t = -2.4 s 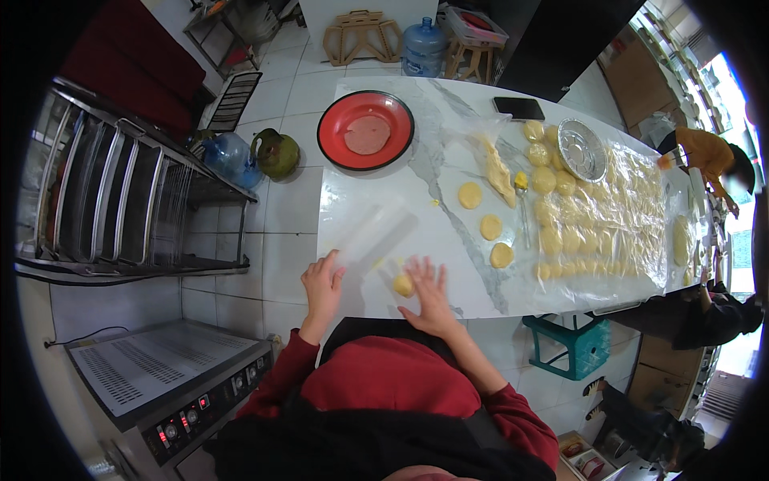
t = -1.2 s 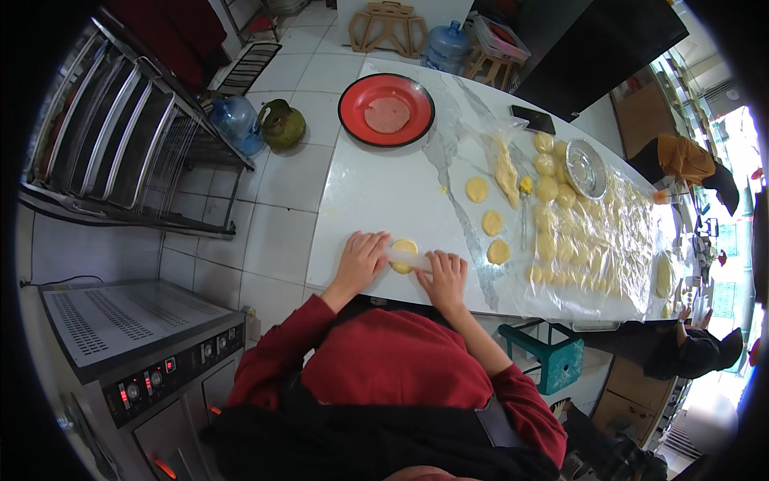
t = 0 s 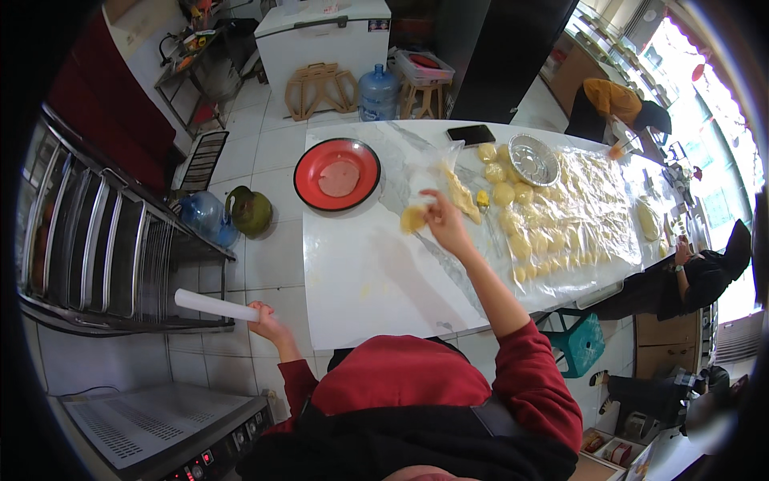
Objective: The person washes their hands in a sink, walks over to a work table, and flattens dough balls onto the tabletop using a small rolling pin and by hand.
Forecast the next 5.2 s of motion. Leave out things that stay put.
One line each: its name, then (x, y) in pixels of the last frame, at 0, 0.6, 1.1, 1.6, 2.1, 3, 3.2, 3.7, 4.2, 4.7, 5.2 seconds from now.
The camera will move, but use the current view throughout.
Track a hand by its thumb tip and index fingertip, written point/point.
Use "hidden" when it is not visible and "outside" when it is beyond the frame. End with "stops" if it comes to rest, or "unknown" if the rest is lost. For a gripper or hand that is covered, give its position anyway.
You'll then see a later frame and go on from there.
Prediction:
white rolling pin: (220, 307) (196, 258) (300, 48) (218, 112) (280, 146) (483, 175) (428, 180) (267, 227) (361, 297) (377, 291) (373, 290)
small yellow dough piece: (413, 219) (419, 207) (423, 198) stops
small yellow dough piece: hidden hidden hidden hidden hidden hidden (634, 287) (487, 273) (370, 310) (373, 295) (370, 294)
left hand: (267, 307)/(262, 309) (239, 255)/(239, 258) (283, 89)/(280, 82) (248, 72)/(254, 67) (337, 146)/(334, 154) (498, 210)/(489, 207) (459, 216)/(446, 212) (312, 273)/(306, 270) (343, 312)/(338, 294) (359, 278)/(348, 256) (352, 274)/(348, 281)
right hand: (419, 222)/(416, 204) (397, 212)/(404, 192) (244, 256)/(243, 211) (278, 322)/(286, 266) (585, 268)/(585, 261) (614, 270)/(615, 265) (634, 291)/(634, 286) (492, 287)/(491, 267) (389, 305)/(386, 273) (390, 272)/(395, 248) (390, 276)/(404, 277)

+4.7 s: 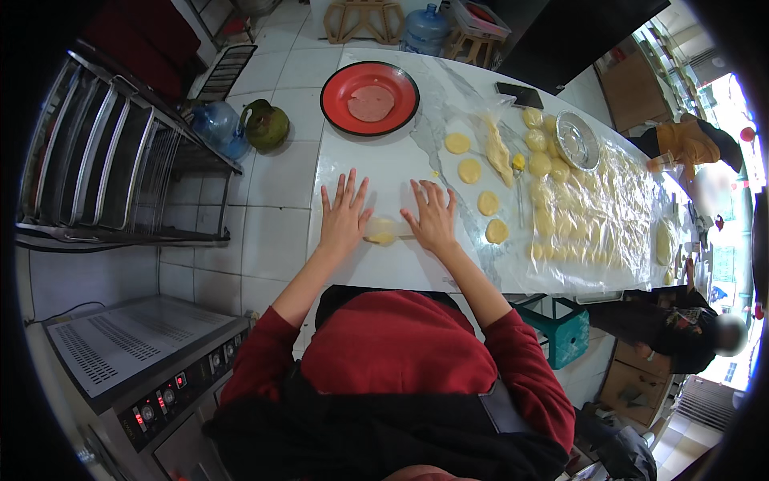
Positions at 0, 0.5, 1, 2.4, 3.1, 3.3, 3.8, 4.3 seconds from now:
white rolling pin: (387, 228) (382, 227) (382, 254) (272, 202) (270, 189) (279, 187) (306, 155) (387, 152)
small yellow dough piece: (382, 232) (378, 230) (379, 238) (377, 232) (444, 213) (461, 208) stops
left hand: (370, 211)/(363, 185) (363, 205)/(356, 212) (358, 259)/(362, 243) (253, 236)/(275, 240) (250, 218)/(272, 226) (257, 213)/(279, 223) (292, 182)/(313, 194) (399, 179)/(409, 190)
right hand: (405, 212)/(415, 187) (404, 216)/(417, 220) (413, 261)/(406, 243) (380, 233)/(376, 210) (459, 208)/(462, 196) (452, 231)/(465, 213) (442, 209)/(470, 182) (628, 276)/(631, 287)

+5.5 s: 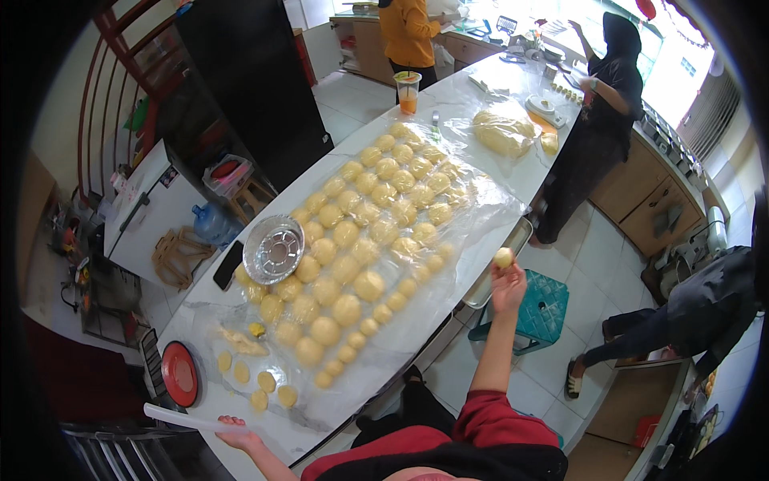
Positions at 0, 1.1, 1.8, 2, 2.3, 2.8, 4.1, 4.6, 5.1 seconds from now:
white rolling pin: (192, 421) (285, 470) (252, 427) (221, 444) (211, 469) (208, 457) (194, 406) (194, 424) (276, 461)
small yellow dough piece: (503, 257) (275, 466) (266, 464) (275, 457) (274, 476) (279, 414) stops
small yellow dough piece: (446, 250) hidden hidden hidden hidden hidden (512, 251) (259, 451) (266, 455)
left hand: (215, 421)/(224, 422) (282, 476)/(265, 464) (240, 441)/(252, 445) (226, 463)/(241, 460) outside/(232, 477) (214, 470)/(227, 466) (210, 411)/(222, 411) (210, 447)/(208, 440) (270, 470)/(257, 460)
right hand: (510, 265)/(508, 252) (299, 468)/(279, 447) (276, 457)/(271, 449) (284, 456)/(276, 445) (277, 466)/(270, 459) (290, 433)/(281, 408) (517, 253)/(520, 245) (271, 451)/(254, 431) (299, 460)/(279, 441)

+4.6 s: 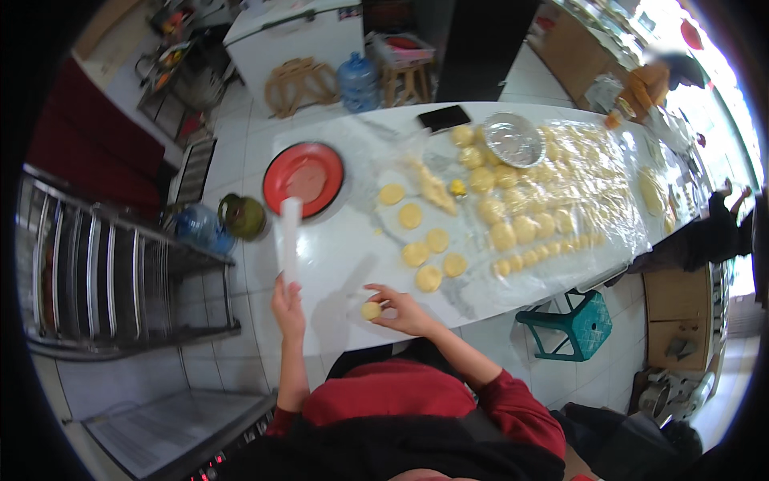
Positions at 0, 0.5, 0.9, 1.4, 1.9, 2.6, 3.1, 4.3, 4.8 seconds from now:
white rolling pin: (290, 243) (364, 330) (357, 293) (350, 337) (213, 338) (210, 298) (332, 221) (299, 281) (359, 310)
small yellow dough piece: (371, 310) (358, 319) (356, 311) (356, 311) (351, 316) (357, 206) stops
small yellow dough piece: (598, 240) (598, 240) (598, 240) (598, 240) (598, 240) (598, 240) (598, 240) (353, 316) (354, 307)
left hand: (294, 281)/(292, 272) (348, 339)/(345, 321) (343, 272)/(323, 245) (317, 341)/(311, 332) (234, 349)/(223, 346) (236, 316)/(234, 308) (354, 253)/(348, 248) (303, 302)/(293, 293) (348, 307)/(335, 280)
right hand: (385, 317)/(377, 285) (388, 340)/(383, 309) (366, 266)/(373, 235) (372, 297)/(369, 275) (354, 297)/(349, 290) (379, 210)/(395, 181) (615, 243)/(608, 241) (358, 329)/(352, 304) (373, 304)/(376, 270)

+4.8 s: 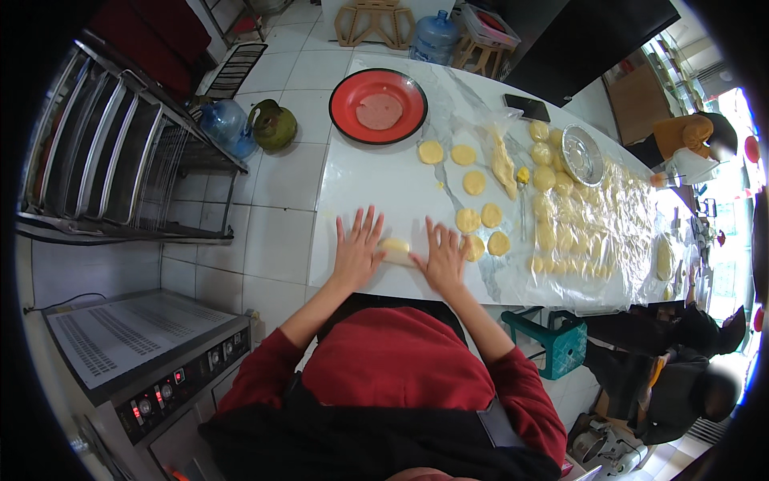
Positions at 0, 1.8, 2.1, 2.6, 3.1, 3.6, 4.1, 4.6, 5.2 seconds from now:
white rolling pin: (398, 255) (338, 170) (440, 165) (491, 184) (405, 173) (268, 180) (379, 239) (402, 231) (395, 263)
small yellow dough piece: (395, 250) (418, 180) stops
small yellow dough piece: (600, 272) (600, 272) (600, 272) (597, 269) (595, 268) (531, 256) (389, 253) (393, 247) (393, 245)
clear plastic sheet: (591, 231) (591, 231) (591, 231) (599, 230) (571, 210) (593, 225) stops
left hand: (386, 248)/(384, 216) (330, 197)/(317, 185) (432, 193)/(417, 176) (491, 210)/(475, 190) (404, 201)/(387, 184) (264, 210)/(249, 201) (353, 250)/(348, 233) (384, 201)/(377, 184) (376, 269)/(374, 254)
right hand: (412, 254)/(429, 221) (463, 201)/(483, 176) (610, 297)/(612, 309) (595, 270)/(604, 260) (605, 269)/(601, 266) (526, 261)/(532, 247) (411, 254)/(418, 233) (419, 215)/(431, 205) (418, 268)/(419, 245)

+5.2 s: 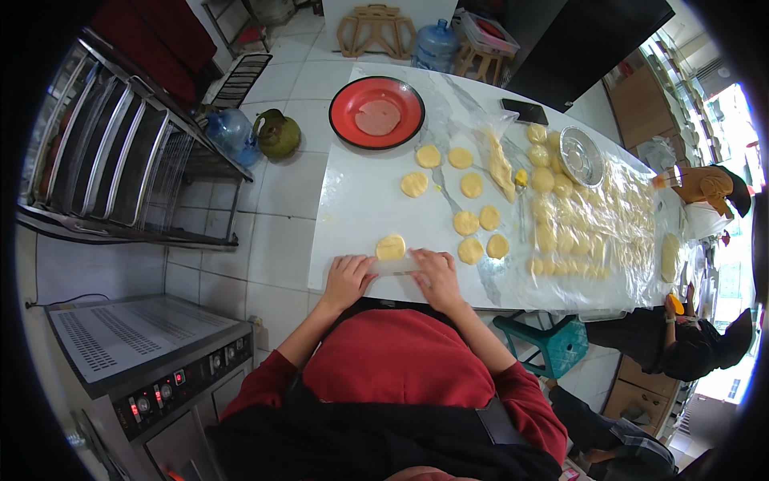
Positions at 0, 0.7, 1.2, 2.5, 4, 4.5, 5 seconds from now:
white rolling pin: (393, 267) (288, 196) (311, 179) (414, 160) (381, 243) (397, 246) (392, 281)
small yellow dough piece: (390, 249) (404, 251) (442, 207) stops
small yellow dough piece: (599, 271) (599, 271) (599, 271) (599, 271) (388, 266) (391, 261) (390, 258)
left hand: (374, 273)/(372, 258) (274, 223)/(262, 215) (301, 202)/(291, 192) (433, 205)/(411, 192) (352, 258)/(349, 242) (380, 215)/(369, 184) (361, 297)/(355, 283)
right hand: (416, 272)/(417, 249) (417, 244)/(414, 236) (415, 232)/(436, 204) (594, 284)/(593, 282) (406, 268)/(416, 237) (415, 222)/(434, 192) (433, 258)/(434, 238)

